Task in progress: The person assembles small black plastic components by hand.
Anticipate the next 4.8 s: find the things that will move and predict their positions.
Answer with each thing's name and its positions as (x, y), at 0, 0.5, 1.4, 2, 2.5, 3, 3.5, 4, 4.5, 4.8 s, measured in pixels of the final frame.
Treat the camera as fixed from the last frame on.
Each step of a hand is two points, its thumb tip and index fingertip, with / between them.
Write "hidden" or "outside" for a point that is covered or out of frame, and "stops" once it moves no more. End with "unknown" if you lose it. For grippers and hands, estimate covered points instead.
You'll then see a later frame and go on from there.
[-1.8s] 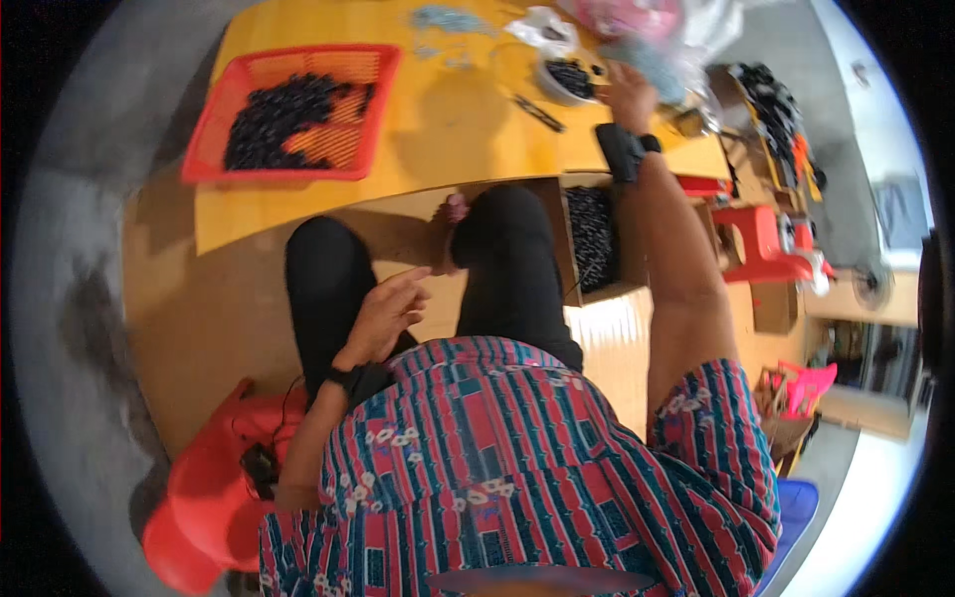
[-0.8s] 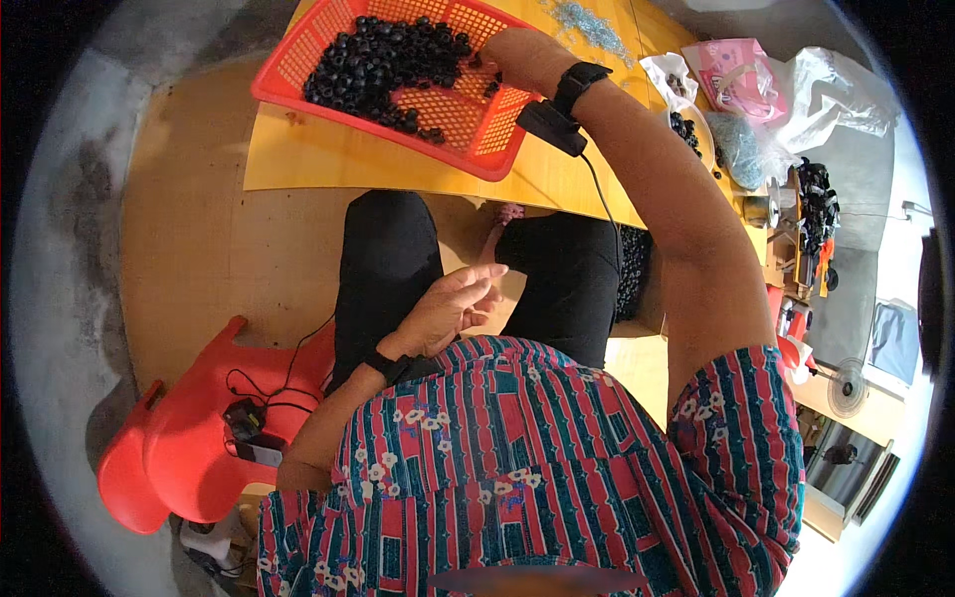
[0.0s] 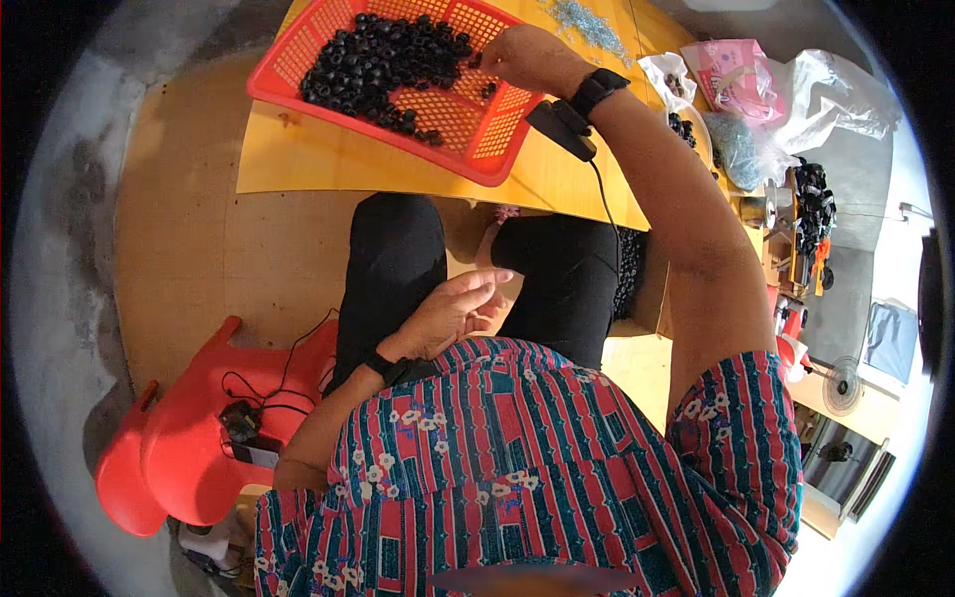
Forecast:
small black plastic ring piece: hidden hidden (476, 183) (496, 224) (444, 232) (462, 233) (460, 234) (462, 252) (460, 242) (460, 232)
left hand: (487, 287)/(505, 280) (490, 285)/(509, 282) (441, 218)/(478, 217) (456, 211)/(476, 219) (428, 194)/(469, 202) (430, 192)/(489, 193) (455, 239)/(461, 229) (460, 257)/(466, 247) (459, 247)/(466, 237) (457, 237)/(465, 228)
right hand: (492, 69)/(490, 66) (483, 91)/(481, 78) (477, 192)/(476, 182) (499, 234)/(498, 225) (529, 221)/(520, 218) (466, 246)/(470, 222) (488, 241)/(490, 222) (544, 144)/(546, 135) (555, 138)/(559, 140) (558, 149)/(566, 151)

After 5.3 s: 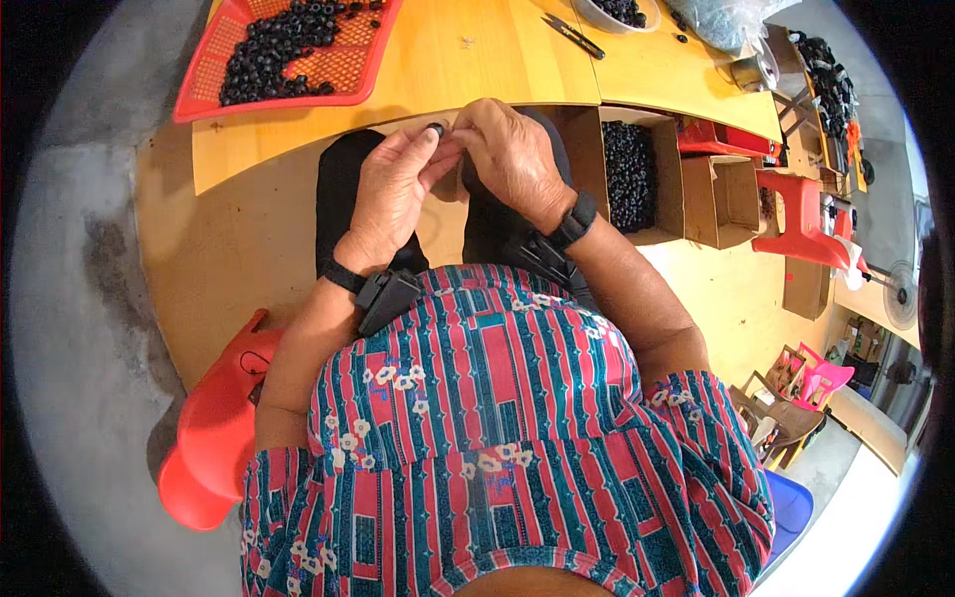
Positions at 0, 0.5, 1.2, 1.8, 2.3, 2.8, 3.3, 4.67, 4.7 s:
small black plastic ring piece: (436, 130) (429, 134) (437, 145) (448, 157) (436, 155) (439, 161) stops
tiny metal spring: (489, 88) (446, 131) (451, 143) hidden hidden hidden hidden hidden hidden
left hand: (427, 133)/(443, 125) (420, 139)/(440, 126) (439, 156)/(440, 136) (445, 168)/(446, 148) (435, 166)/(439, 148) (435, 171)/(442, 153) stops
right hand: (461, 134)/(469, 125) (468, 144)/(460, 130) (468, 149)/(467, 135) (469, 163)/(475, 144) (498, 136)/(484, 136) (493, 140)/(463, 145) (497, 146)/(472, 143) (489, 149)/(470, 138) (489, 148)/(471, 137)

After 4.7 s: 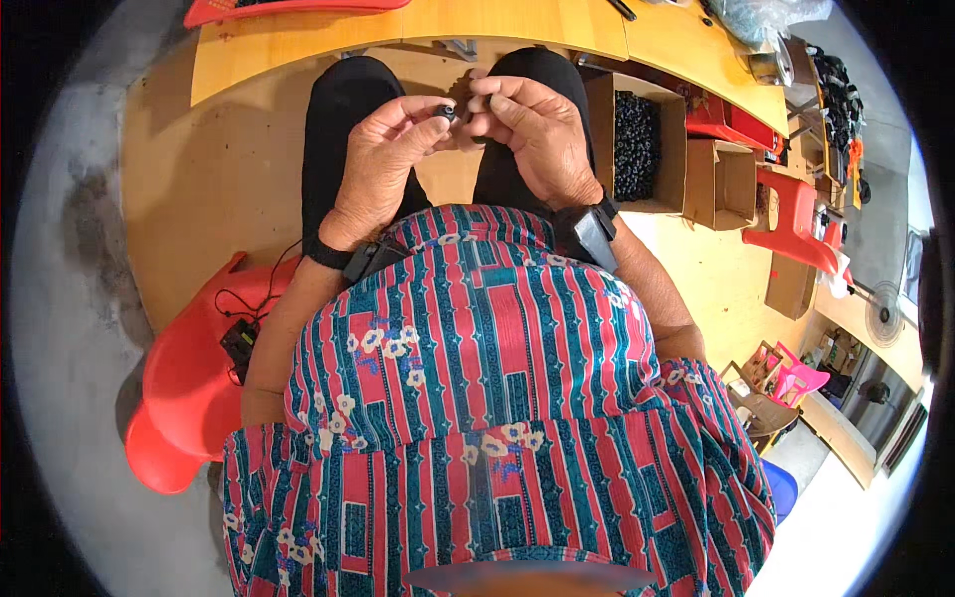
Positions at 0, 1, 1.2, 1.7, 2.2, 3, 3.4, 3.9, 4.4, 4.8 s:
small black plastic cap piece: (486, 101) (471, 108) (472, 108) (476, 108) (472, 110) (474, 109) (475, 108) (472, 110) stops
right hand: (497, 99)/(478, 86) (482, 110)/(469, 99) (482, 110)/(470, 101) (482, 114)/(476, 102) (485, 115)/(476, 101) (484, 112)/(476, 101) (490, 105)/(477, 100) (485, 109)/(474, 106) (481, 112)/(471, 108) (476, 114)/(472, 110)

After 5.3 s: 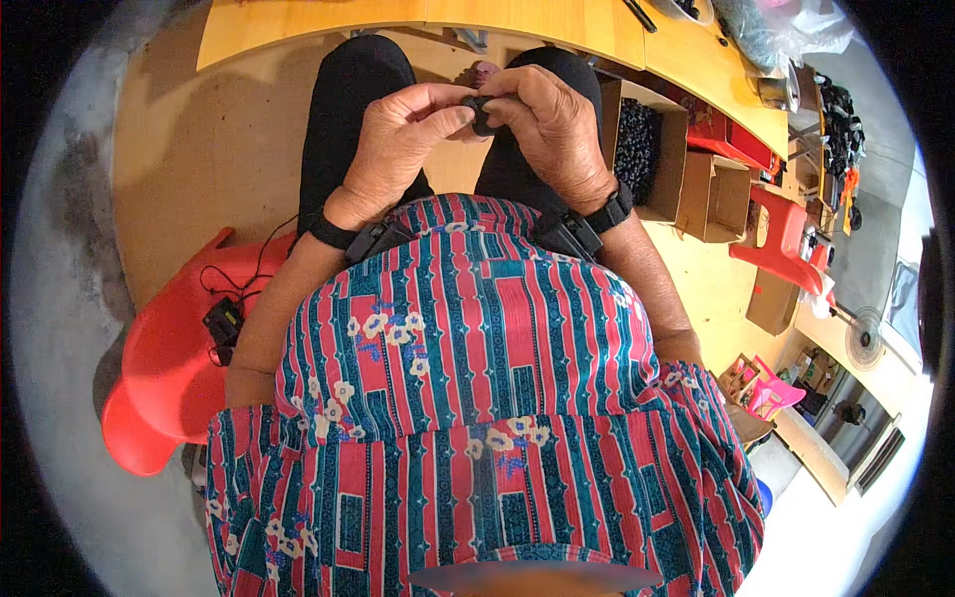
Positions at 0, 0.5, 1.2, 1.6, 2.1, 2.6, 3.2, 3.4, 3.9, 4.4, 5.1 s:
small black plastic ring piece: (472, 103) (470, 103) (471, 102) (471, 104) (470, 104) (470, 102) (468, 102) (467, 100) (465, 95) (466, 106) (461, 122)
small black plastic cap piece: (483, 101) (482, 102) (483, 102) (479, 103) (477, 102) (477, 100) (478, 100) (476, 99) (474, 93) (473, 106) (469, 124)
left hand: (464, 112)/(472, 99) (466, 114)/(472, 98) (465, 112)/(473, 96) (467, 114)/(476, 100) (469, 114)/(476, 96) (468, 112)/(475, 97) (466, 112)/(470, 94) (465, 110)/(468, 95) (463, 106)/(464, 92) (461, 114)/(461, 97) (461, 129)/(465, 117)
right hand: (495, 107)/(492, 92) (493, 103)/(490, 95) (496, 102)/(488, 95) (490, 105)/(487, 100) (490, 106)/(493, 97) (488, 101)/(490, 99) (492, 95)/(485, 93) (490, 92)/(481, 91) (481, 99)/(486, 95) (482, 107)/(482, 106) (479, 121)/(476, 115)

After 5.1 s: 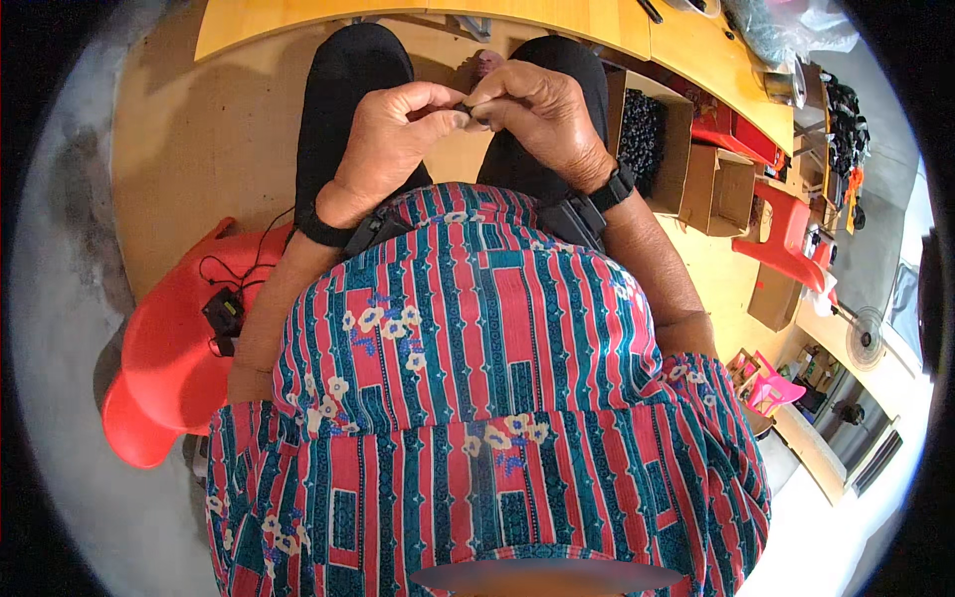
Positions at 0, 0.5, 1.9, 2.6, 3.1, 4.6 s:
small black plastic cap piece: (469, 110) (471, 94) (477, 92) (477, 97) hidden hidden
right hand: (480, 108)/(476, 101) (481, 91)/(471, 86) (492, 84)/(480, 80) (489, 89)/(481, 85) (479, 100)/(478, 94) (482, 89)/(465, 91)

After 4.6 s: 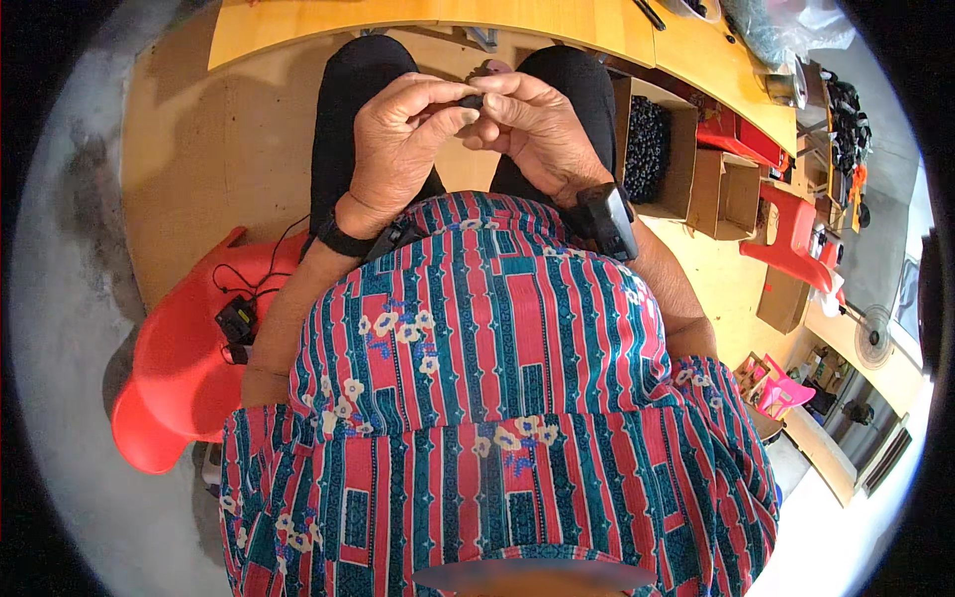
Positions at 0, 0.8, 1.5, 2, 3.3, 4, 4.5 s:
right hand: (492, 97)/(475, 98) (489, 102)/(487, 97) (489, 104)/(482, 96) (488, 107)/(487, 100) (493, 106)/(480, 104) (490, 106)/(486, 99) (485, 118)/(489, 114)

